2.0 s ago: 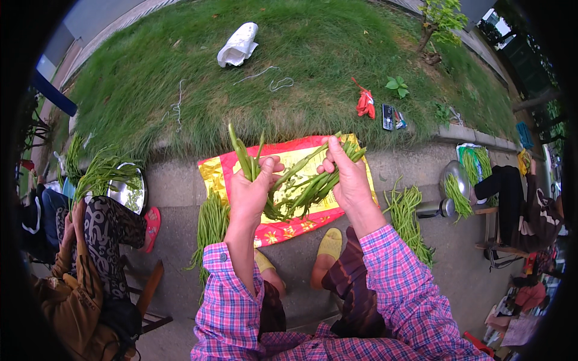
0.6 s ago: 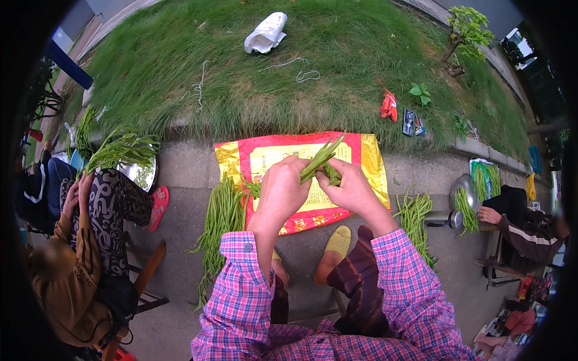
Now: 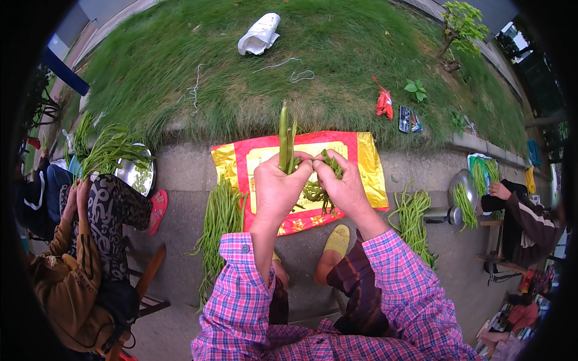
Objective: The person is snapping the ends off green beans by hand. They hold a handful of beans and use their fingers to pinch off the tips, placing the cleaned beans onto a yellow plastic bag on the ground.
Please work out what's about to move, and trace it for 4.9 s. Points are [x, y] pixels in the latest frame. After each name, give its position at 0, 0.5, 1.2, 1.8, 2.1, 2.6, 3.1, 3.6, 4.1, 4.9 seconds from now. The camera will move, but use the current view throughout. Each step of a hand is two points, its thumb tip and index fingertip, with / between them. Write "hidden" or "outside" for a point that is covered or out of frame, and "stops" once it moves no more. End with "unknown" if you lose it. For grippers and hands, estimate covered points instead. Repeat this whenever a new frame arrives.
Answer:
thick bunch of trimmed green stalks: [326, 176] [337, 174] [339, 176] [348, 172] [362, 161] [380, 162] [334, 175] [327, 171] [330, 174] [324, 180]
small handful of green stalks: [286, 162] [273, 162] [299, 173] [271, 167] [245, 167] [214, 164] [298, 168] [301, 169] [290, 163] [293, 167]
left hand: [306, 161]/[307, 160] [303, 157]/[302, 155] [324, 181]/[322, 182] [268, 137]/[286, 140] [226, 139]/[240, 140] [221, 140]/[226, 146] [312, 166]/[312, 157] [305, 172]/[303, 165] [311, 163]/[312, 163] [307, 173]/[305, 162]
right hand: [318, 163]/[318, 164] [327, 150]/[323, 152] [324, 156]/[322, 161] [358, 138]/[355, 142] [391, 133]/[380, 132] [403, 133]/[395, 137] [321, 161]/[320, 163] [319, 173]/[324, 164] [323, 162]/[323, 162] [305, 172]/[306, 168]

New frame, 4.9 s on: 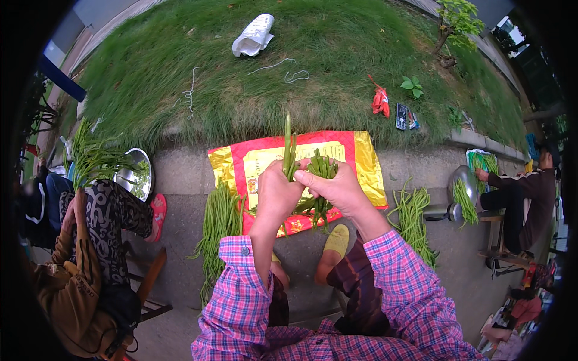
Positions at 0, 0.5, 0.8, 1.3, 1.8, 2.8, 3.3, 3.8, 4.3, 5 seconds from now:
thick bunch of trimmed green stalks: [321, 180] [340, 174] [351, 167] [338, 168] [339, 172] [350, 170] [355, 162] [330, 171] stops
small handful of green stalks: [289, 168] [274, 161] [276, 159] [294, 165] [286, 165] [247, 161] [221, 151] [299, 166] [304, 165] [271, 160]
left hand: [303, 173]/[302, 163] [291, 160]/[295, 157] [299, 161]/[294, 157] [320, 171]/[316, 165] [314, 178]/[306, 159] [248, 145]/[258, 144] [233, 141]/[242, 141] [310, 167]/[311, 156] [313, 172]/[312, 162] [299, 154]/[296, 150]
right hand: [301, 173]/[302, 169] [344, 139]/[343, 143] [362, 135]/[359, 140] [333, 146]/[330, 150] [337, 144]/[331, 146] [351, 142]/[344, 140] [361, 136]/[355, 135] [319, 168]/[319, 171] [321, 173]/[323, 169] [326, 152]/[323, 151]

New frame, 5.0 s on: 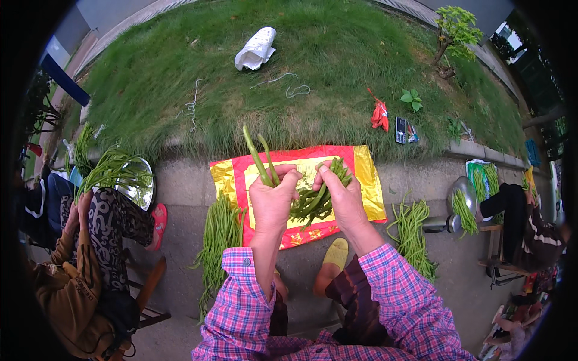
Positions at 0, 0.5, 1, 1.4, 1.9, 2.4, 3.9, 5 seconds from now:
thick bunch of trimmed green stalks: [324, 190] [331, 193] [343, 186] [351, 179] [327, 194] [326, 191] [335, 191] [326, 198]
small handful of green stalks: [268, 177] [296, 182] [268, 169] [251, 171] [297, 182] [302, 186] [302, 185] hidden
left hand: [295, 172]/[293, 167] [311, 190]/[307, 185] [279, 163]/[288, 163] [261, 159]/[270, 161] [305, 182]/[308, 170] [305, 190]/[303, 183] [308, 185]/[299, 184] [301, 186]/[306, 176]
right hand: [322, 169]/[319, 169] [324, 167]/[319, 164] [352, 154]/[346, 153] [366, 148]/[357, 149] [314, 184]/[314, 182] [315, 191]/[319, 184] [335, 162]/[325, 159] [313, 193]/[312, 189]

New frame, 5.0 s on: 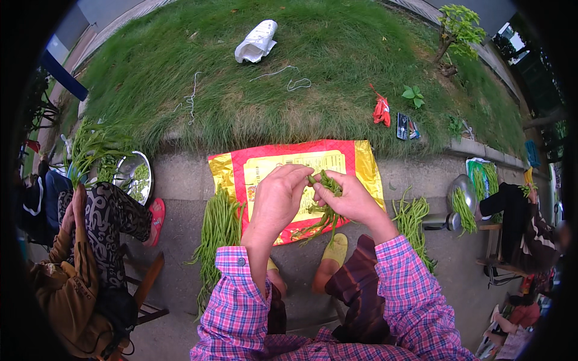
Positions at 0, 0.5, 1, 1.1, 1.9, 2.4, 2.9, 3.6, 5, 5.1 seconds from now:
thick bunch of trimmed green stalks: [329, 193] [331, 192] [331, 195] [334, 195] [329, 185] [160, 198] [206, 229] [216, 224] hidden hidden
left hand: [304, 181]/[309, 170] [310, 185]/[309, 180] [291, 161]/[289, 160] [284, 159]/[283, 159] [326, 195]/[321, 178] [167, 205]/[159, 196] [205, 236]/[195, 235] [217, 235]/[204, 223] [357, 251]/[357, 247] [360, 250]/[360, 247]
right hand: [315, 188]/[314, 184] [318, 187]/[325, 181] [335, 162]/[327, 165] [340, 158]/[331, 161] [349, 153]/[340, 153] [352, 158]/[339, 153] [378, 180]/[373, 175] [360, 251]/[359, 251] [399, 240]/[419, 239] [400, 240]/[414, 239]

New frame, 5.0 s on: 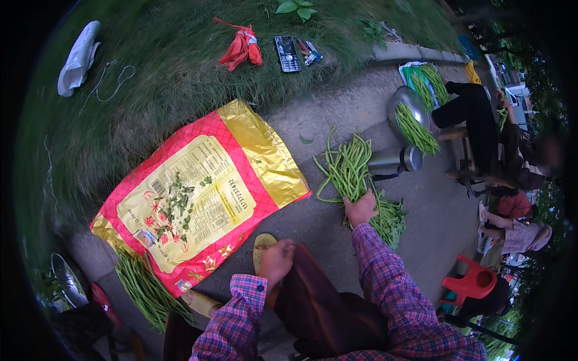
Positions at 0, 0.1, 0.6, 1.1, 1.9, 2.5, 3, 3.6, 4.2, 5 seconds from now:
bunch of leafy green stalks: [354, 188] [353, 188] [346, 209] [349, 208] [284, 245] [186, 224] [180, 239] [122, 293] hidden outside
long curved green stalk: hidden hidden hidden hidden hidden hidden hidden [68, 200] hidden outside
left hand: [292, 249]/[291, 242] [295, 247]/[294, 240] [329, 246]/[312, 228] [326, 243]/[310, 229] [297, 247]/[296, 241] [185, 214]/[194, 221] [137, 231]/[141, 226] [126, 299]/[117, 261] unknown
right hand: [344, 200]/[370, 189] [346, 200]/[364, 191] [349, 223]/[358, 219] [349, 221]/[356, 217] [328, 221]/[339, 199] [325, 225]/[323, 213] [342, 225]/[335, 212] [284, 223]/[271, 207] unknown

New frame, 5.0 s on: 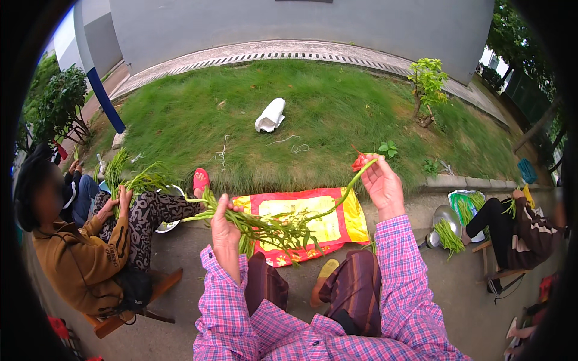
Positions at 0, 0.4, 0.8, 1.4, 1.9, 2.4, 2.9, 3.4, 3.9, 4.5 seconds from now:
bunch of leafy green stalks: [242, 223] [196, 214] [244, 175] [274, 192] [262, 199] [259, 193] [263, 194] [267, 197] [265, 208] [284, 200]
long curved green stalk: [344, 197] [380, 170] [351, 152] [295, 175] [268, 177] [268, 177] [276, 183] [275, 185] [267, 187] [301, 188]
left hand: [224, 195]/[226, 200] [174, 188]/[179, 190] [260, 166]/[258, 167] [288, 189]/[285, 185] [266, 188]/[272, 192] [267, 183]/[274, 185] [272, 184]/[276, 187] [274, 187]/[277, 188] [249, 182]/[253, 182] [293, 200]/[296, 200]
right hand: [381, 157]/[376, 156] [414, 146]/[410, 141] [359, 146]/[355, 142] [310, 170]/[306, 167] [293, 192]/[286, 192] [285, 209]/[280, 210] [286, 214]/[284, 213] [298, 197]/[301, 197] [321, 184]/[321, 181] [317, 176]/[306, 179]

